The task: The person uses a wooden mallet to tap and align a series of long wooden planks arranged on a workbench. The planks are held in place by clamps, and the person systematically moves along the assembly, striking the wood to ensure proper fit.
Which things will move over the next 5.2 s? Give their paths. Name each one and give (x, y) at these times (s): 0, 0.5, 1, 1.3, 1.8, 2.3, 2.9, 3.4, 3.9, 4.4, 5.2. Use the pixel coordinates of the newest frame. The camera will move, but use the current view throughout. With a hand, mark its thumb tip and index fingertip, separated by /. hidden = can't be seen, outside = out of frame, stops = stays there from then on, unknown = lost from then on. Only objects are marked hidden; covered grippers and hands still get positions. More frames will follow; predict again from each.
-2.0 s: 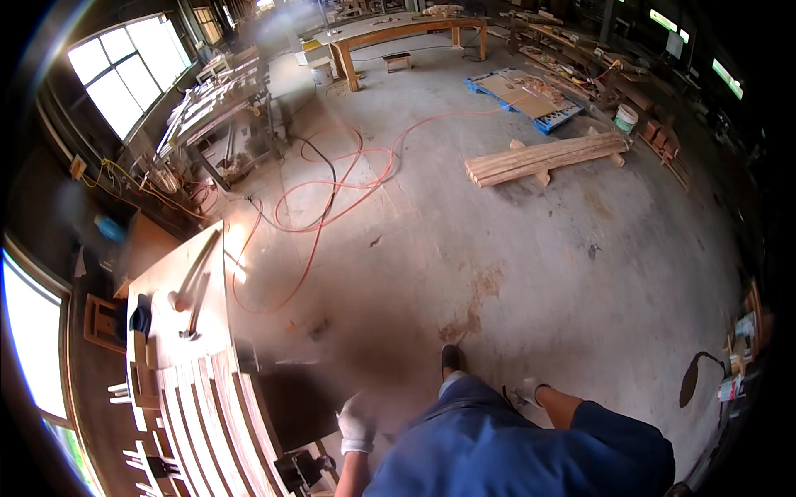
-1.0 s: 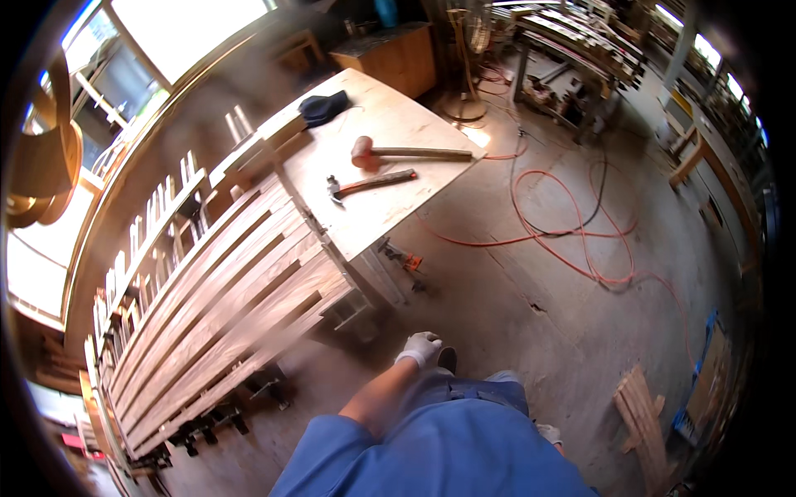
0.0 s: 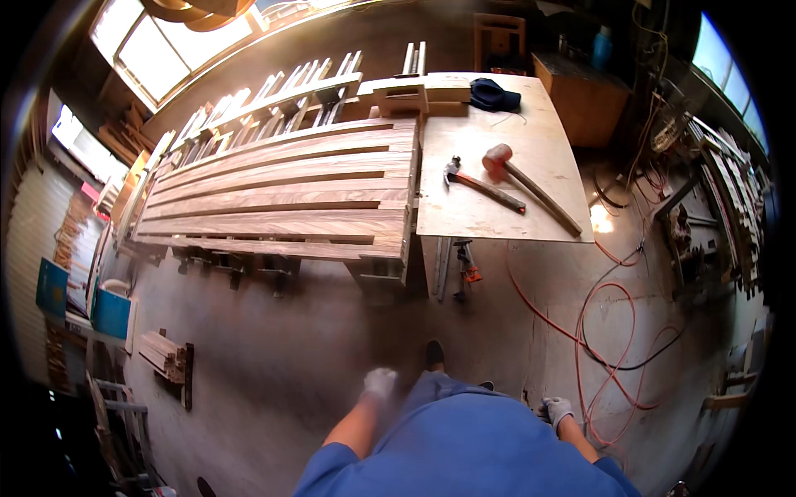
red-headed mallet with wooden handle: (532, 189) (532, 189) (532, 189) (531, 188) (535, 189) (531, 213) (520, 219) stops
black clamp screw: (277, 288) (277, 288) (277, 288) (277, 288) (277, 288) (196, 237) (196, 206) (217, 213) (219, 212) (224, 221) (220, 208)
left hand: (396, 376)/(391, 373) (403, 297)/(385, 294) (401, 306)/(387, 298) (401, 305)/(382, 303) (348, 327)/(333, 325) (306, 299)/(291, 293) (297, 293)/(286, 297) (288, 296)/(302, 300) stops
right hand: (545, 399)/(543, 401) (530, 365)/(530, 369) (535, 297)/(537, 298) (531, 215)/(541, 202) (540, 205)/(547, 193) (525, 221)/(533, 220) (511, 233)/(527, 222) (505, 235)/(525, 222) stops

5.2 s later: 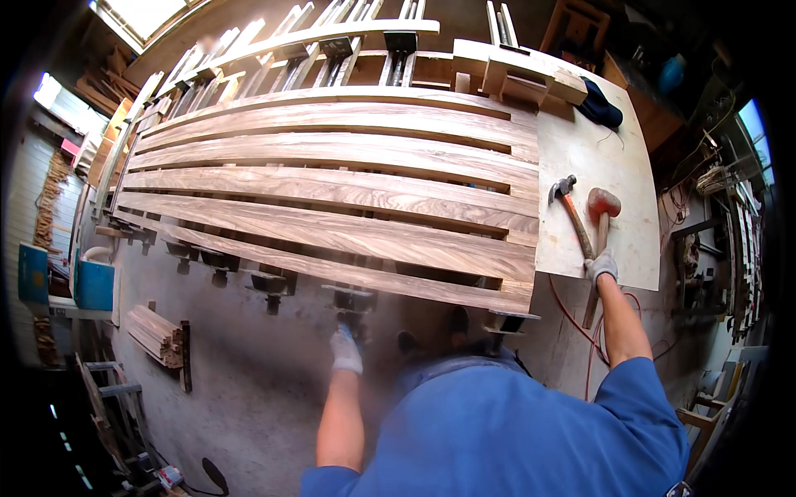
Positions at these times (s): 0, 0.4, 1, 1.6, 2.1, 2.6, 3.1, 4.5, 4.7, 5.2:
left hand: (348, 316)/(356, 318) (338, 315)/(354, 318) (339, 315)/(352, 316) (348, 318)/(349, 318) (362, 324)/(345, 320) (351, 316)/(349, 318) (337, 316)/(356, 321) (348, 317)/(347, 318) (352, 322)/(346, 320) (358, 319)/(348, 321)

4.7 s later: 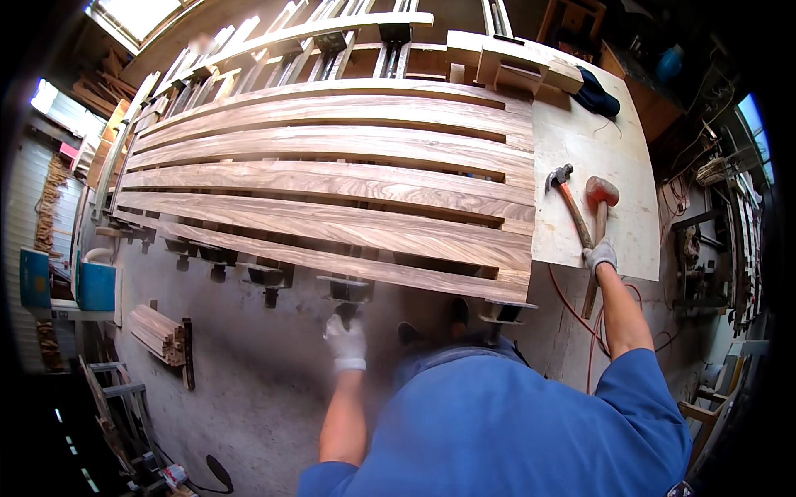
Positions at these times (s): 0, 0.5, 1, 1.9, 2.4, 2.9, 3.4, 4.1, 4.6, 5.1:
red-headed mallet with wooden handle: (598, 241) (599, 243) (599, 243) (598, 244) (597, 241) (596, 245) (613, 248) (582, 243) stops
black clamp screw: (346, 314) (348, 314) (349, 314) (344, 314) (344, 316) (352, 309) (361, 302) hidden hidden hidden
left hand: (350, 313)/(344, 311) (357, 311)/(346, 313) (334, 306)/(351, 308) (359, 315)/(342, 313) (333, 307)/(349, 310) (343, 309)/(349, 310) (375, 311)/(354, 300) (352, 299)/(375, 299) (287, 374)/(294, 376) (283, 398)/(287, 397)
right hand: (586, 252)/(604, 242) (585, 253)/(603, 243) (586, 251)/(604, 242) (585, 252)/(602, 245) (584, 251)/(602, 243) (583, 253)/(600, 247) (605, 256)/(613, 252) (544, 159)/(550, 135) (262, 327)/(244, 311) (194, 318)/(185, 305)

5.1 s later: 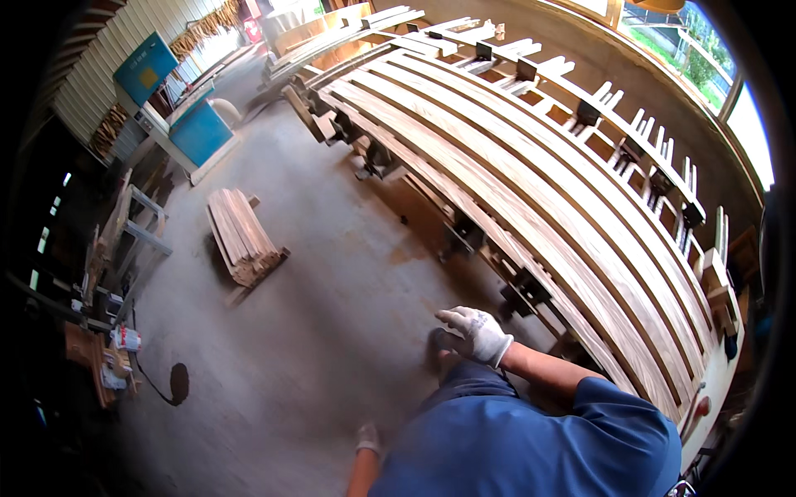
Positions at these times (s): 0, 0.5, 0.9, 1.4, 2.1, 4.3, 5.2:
black clamp screw: (363, 173) (363, 173) (363, 173) (363, 173) (363, 173) (343, 175) (341, 177)
left hand: (377, 425)/(377, 424) (358, 408)/(359, 411) (290, 316)/(294, 318) (274, 198)/(277, 201) (297, 110)/(302, 101) (293, 116)/(302, 113) (291, 118)/(300, 115)
right hand: (444, 340)/(439, 316) (335, 257)/(330, 244) (296, 209)/(301, 203) (294, 156)/(300, 156) (301, 135)/(312, 140) (346, 169)/(344, 172) (346, 173)/(339, 172)

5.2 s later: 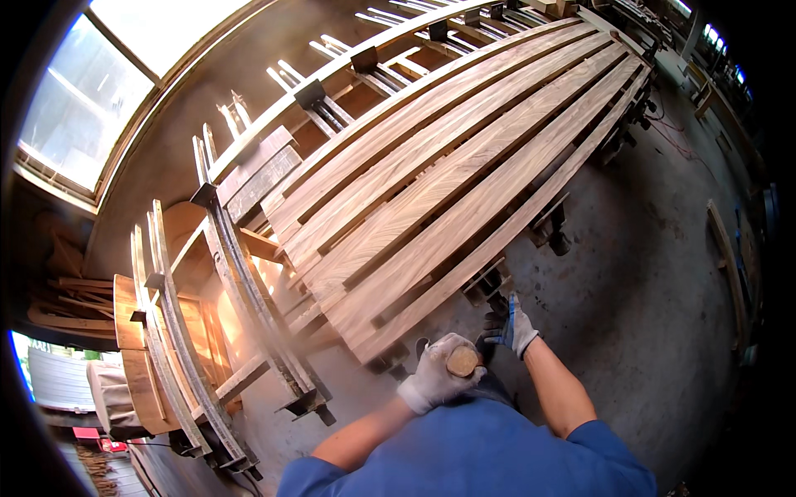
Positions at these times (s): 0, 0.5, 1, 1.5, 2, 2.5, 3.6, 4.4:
wooden clamp-turning handle: (459, 364) (460, 366) (460, 367) (454, 363) (455, 365) (468, 374) (466, 369) (479, 362)
left hand: (482, 371)/(474, 354) (483, 373)/(474, 355) (483, 373)/(474, 354) (477, 370)/(470, 352) (476, 372)/(470, 353) (487, 380)/(481, 358) (486, 377)/(481, 359) (498, 369)/(493, 350)
right hand: (509, 293)/(491, 311) (503, 298)/(502, 304) (510, 293)/(498, 307) (509, 302)/(502, 316) (510, 296)/(493, 317) (502, 307)/(509, 309) (508, 298)/(498, 315) (511, 298)/(493, 310)

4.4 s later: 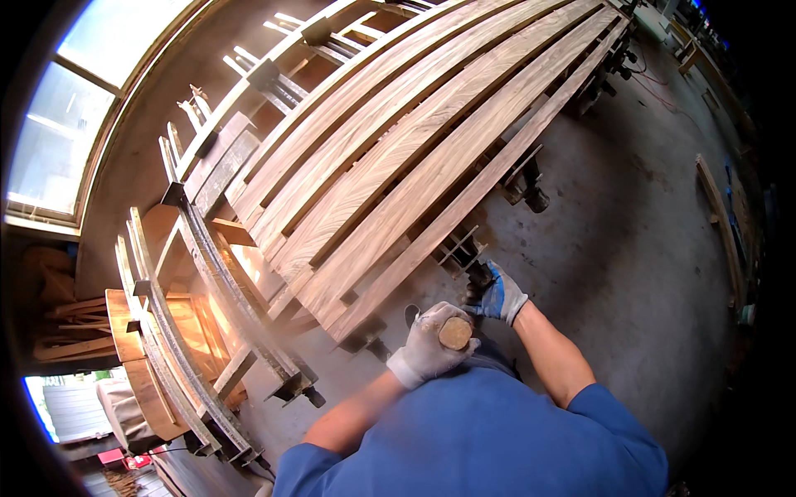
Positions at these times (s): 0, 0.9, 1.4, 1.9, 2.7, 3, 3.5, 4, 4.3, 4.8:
wooden clamp-turning handle: (451, 335) (516, 247) (552, 227) (534, 216) (534, 209) (519, 233) (550, 200) (543, 208) (545, 232) (552, 205)
black clamp screw: (480, 276) (539, 196) (539, 196) (535, 191) (552, 161) (528, 198) (540, 185) (548, 157) (532, 205) (544, 188)
left hand: (474, 341)/(467, 321) (523, 218)/(524, 203) (493, 166)/(474, 138) (478, 172)/(453, 140) stops
right hand: (491, 260)/(473, 274) (526, 308)/(524, 277) (533, 242)/(541, 246) (506, 228)/(519, 231) (539, 223)/(531, 220) (554, 200)/(535, 198) (542, 227)/(508, 236) (588, 180)/(536, 195) (560, 214)/(529, 207) (546, 226)/(503, 237)

